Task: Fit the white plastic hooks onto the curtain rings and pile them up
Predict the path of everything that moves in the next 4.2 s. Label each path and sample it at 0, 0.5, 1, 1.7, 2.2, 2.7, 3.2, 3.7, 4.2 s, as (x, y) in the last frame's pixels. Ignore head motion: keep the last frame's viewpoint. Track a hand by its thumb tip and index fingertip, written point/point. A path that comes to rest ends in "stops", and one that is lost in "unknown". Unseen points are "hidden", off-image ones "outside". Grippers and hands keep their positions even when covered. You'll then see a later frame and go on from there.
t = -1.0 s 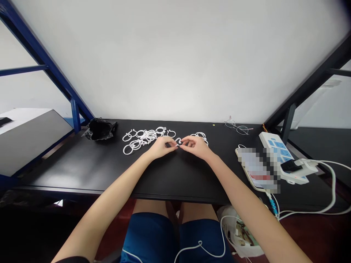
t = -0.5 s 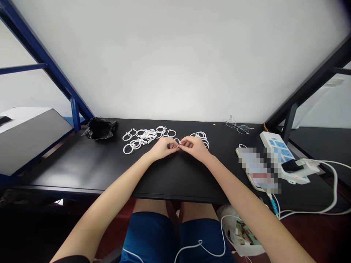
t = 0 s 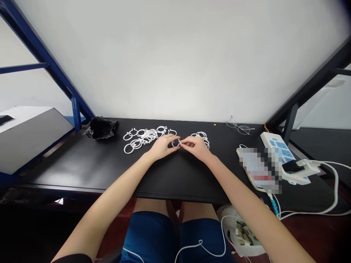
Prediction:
white plastic curtain ring with hook: (176, 143) (176, 143) (175, 142) (175, 142) (177, 141) (201, 131) (202, 135) (200, 135) hidden
left hand: (179, 147)/(181, 139) (180, 148)/(181, 139) (180, 148)/(181, 141) (179, 146)/(180, 138) (180, 148)/(181, 137) (169, 141)/(171, 138) (166, 141)/(169, 140) (167, 142)/(171, 140) (173, 140)/(176, 140)
right hand: (181, 145)/(180, 144) (182, 144)/(179, 145) (182, 144)/(179, 146) (181, 146)/(179, 143) (183, 141)/(182, 142) (204, 128)/(205, 129) (204, 134)/(206, 134) (204, 132)/(207, 136) (183, 140)/(184, 143)

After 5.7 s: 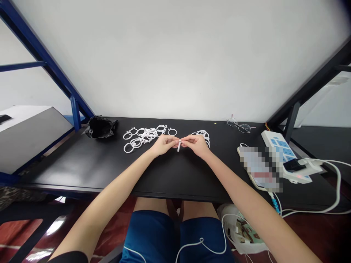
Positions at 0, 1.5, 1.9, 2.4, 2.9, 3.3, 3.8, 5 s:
white plastic curtain ring with hook: (179, 145) (178, 146) (205, 128) (200, 133) (196, 139) (194, 140) (194, 140) hidden
white plastic curtain ring with hook: (173, 132) (173, 132) (173, 132) (173, 132) (173, 132) (173, 132) (173, 132) (177, 143)
left hand: (180, 142)/(182, 142) (181, 141)/(181, 141) (177, 137)/(178, 139) (177, 137)/(177, 140) (177, 138)/(177, 141) (177, 139)/(177, 142) (177, 144)/(177, 133) (172, 148)/(177, 149)
right hand: (181, 142)/(180, 141) (180, 143)/(180, 141) (207, 124)/(209, 123) (205, 131)/(204, 131) (203, 133)/(202, 133) (203, 131)/(203, 133) (196, 135)/(202, 141) (191, 135)/(199, 142)

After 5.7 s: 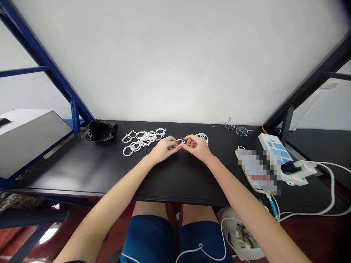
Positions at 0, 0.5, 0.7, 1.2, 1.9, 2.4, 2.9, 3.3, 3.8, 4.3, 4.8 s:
white plastic curtain ring with hook: (180, 142) (176, 144) (173, 148) (173, 148) (173, 148) (173, 148) (174, 148) (194, 132) (199, 137) hidden hidden
white plastic curtain ring with hook: hidden hidden hidden (158, 137) (158, 137) (158, 137) (158, 137) (161, 138) (164, 139) (167, 140) (175, 142)
left hand: (180, 148)/(179, 148) (181, 149)/(178, 143) (180, 151)/(179, 145) (177, 151)/(178, 149) (177, 151)/(178, 149) (177, 151)/(177, 150) (178, 152)/(179, 148) (175, 147)/(177, 137) (167, 139)/(167, 135) (167, 141)/(171, 141) (177, 146)/(178, 149)
right hand: (182, 144)/(184, 141) (180, 146)/(180, 147) (178, 148)/(178, 150) (178, 149)/(176, 150) (177, 149)/(176, 151) (178, 150)/(177, 152) (178, 150)/(177, 150) (199, 135)/(199, 135) (203, 137)/(203, 136) (202, 131)/(202, 133) (181, 147)/(179, 144)

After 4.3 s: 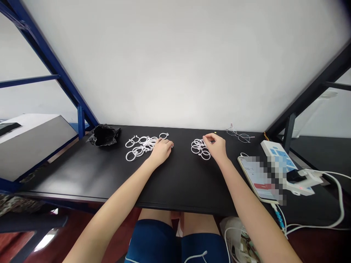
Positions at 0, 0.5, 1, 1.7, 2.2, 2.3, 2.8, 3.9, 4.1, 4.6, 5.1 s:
white plastic curtain ring with hook: (169, 145) (177, 148) (177, 149) (176, 149) (178, 150) (178, 150) (178, 151) (179, 148) (188, 140) (187, 146) (186, 146)
white plastic curtain ring with hook: (163, 136) (163, 136) (163, 136) (163, 136) (163, 136) (163, 136) (163, 136) (163, 136) (163, 136) (163, 136) (170, 141)
left hand: (170, 146)/(173, 147) (179, 152)/(181, 154) (179, 151)/(182, 149) (181, 154)/(183, 147) (181, 155)/(183, 147) (181, 155)/(183, 147) (181, 156)/(183, 150) (181, 155)/(183, 143) (174, 147)/(175, 137) (165, 145)/(166, 141) (171, 147)/(174, 147)
right hand: (204, 137)/(204, 138) (183, 152)/(181, 149) (184, 151)/(181, 151) (182, 152)/(182, 150) (183, 153)/(183, 154) (183, 152)/(183, 154) (183, 154)/(183, 156) (186, 150)/(185, 152) (194, 144)/(193, 145) (193, 147)/(193, 148) (195, 143)/(195, 145)

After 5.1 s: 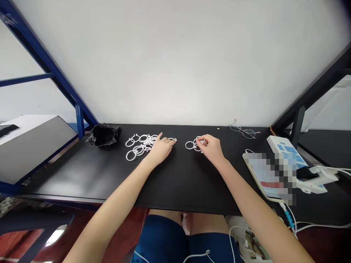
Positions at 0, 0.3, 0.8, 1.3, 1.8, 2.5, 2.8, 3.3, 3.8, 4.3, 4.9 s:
white plastic curtain ring with hook: (171, 140) (179, 143) (182, 147) (179, 150) (179, 152) (178, 152) (179, 153) (179, 152) (181, 145) (200, 140) (199, 141)
left hand: (172, 146)/(175, 145) (178, 149)/(182, 152) (182, 151)/(185, 151) (185, 153)/(184, 148) (184, 154)/(183, 151) (184, 154)/(183, 152) (184, 154)/(183, 152) (183, 154)/(183, 151) (184, 154)/(184, 139) (179, 153)/(183, 149) (178, 152)/(180, 150)
right hand: (197, 141)/(197, 143) (192, 146)/(190, 143) (188, 148)/(187, 150) (185, 151)/(184, 152) (185, 152)/(184, 153) (185, 152)/(184, 154) (185, 152)/(185, 154) (184, 153)/(184, 154) (189, 146)/(188, 148) (206, 139)/(206, 140) (204, 139)/(205, 141)

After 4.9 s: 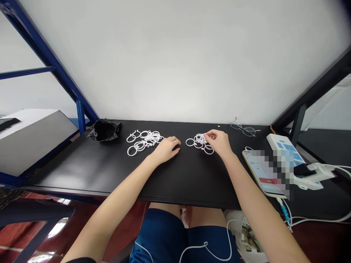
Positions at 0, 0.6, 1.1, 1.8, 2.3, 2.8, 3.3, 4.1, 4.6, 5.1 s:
white plastic curtain ring with hook: (155, 135) (157, 134) (161, 134) (179, 145) (182, 147) (181, 146) (180, 146) (182, 145) (192, 134) (202, 136)
left hand: (179, 148)/(181, 146) (161, 138)/(162, 133) (164, 133)/(166, 131) (186, 151)/(186, 145) (185, 154)/(186, 144) (184, 151)/(186, 143) (184, 150)/(186, 143) (184, 150)/(187, 143) (183, 149)/(186, 136) (181, 149)/(185, 142)
right hand: (205, 135)/(205, 138) (205, 135)/(205, 137) (204, 135)/(205, 136) (183, 149)/(183, 148) (185, 146)/(182, 147) (186, 147)/(185, 148) (186, 147)/(186, 150) (186, 146)/(185, 146) (198, 136)/(198, 136) (206, 135)/(207, 136)

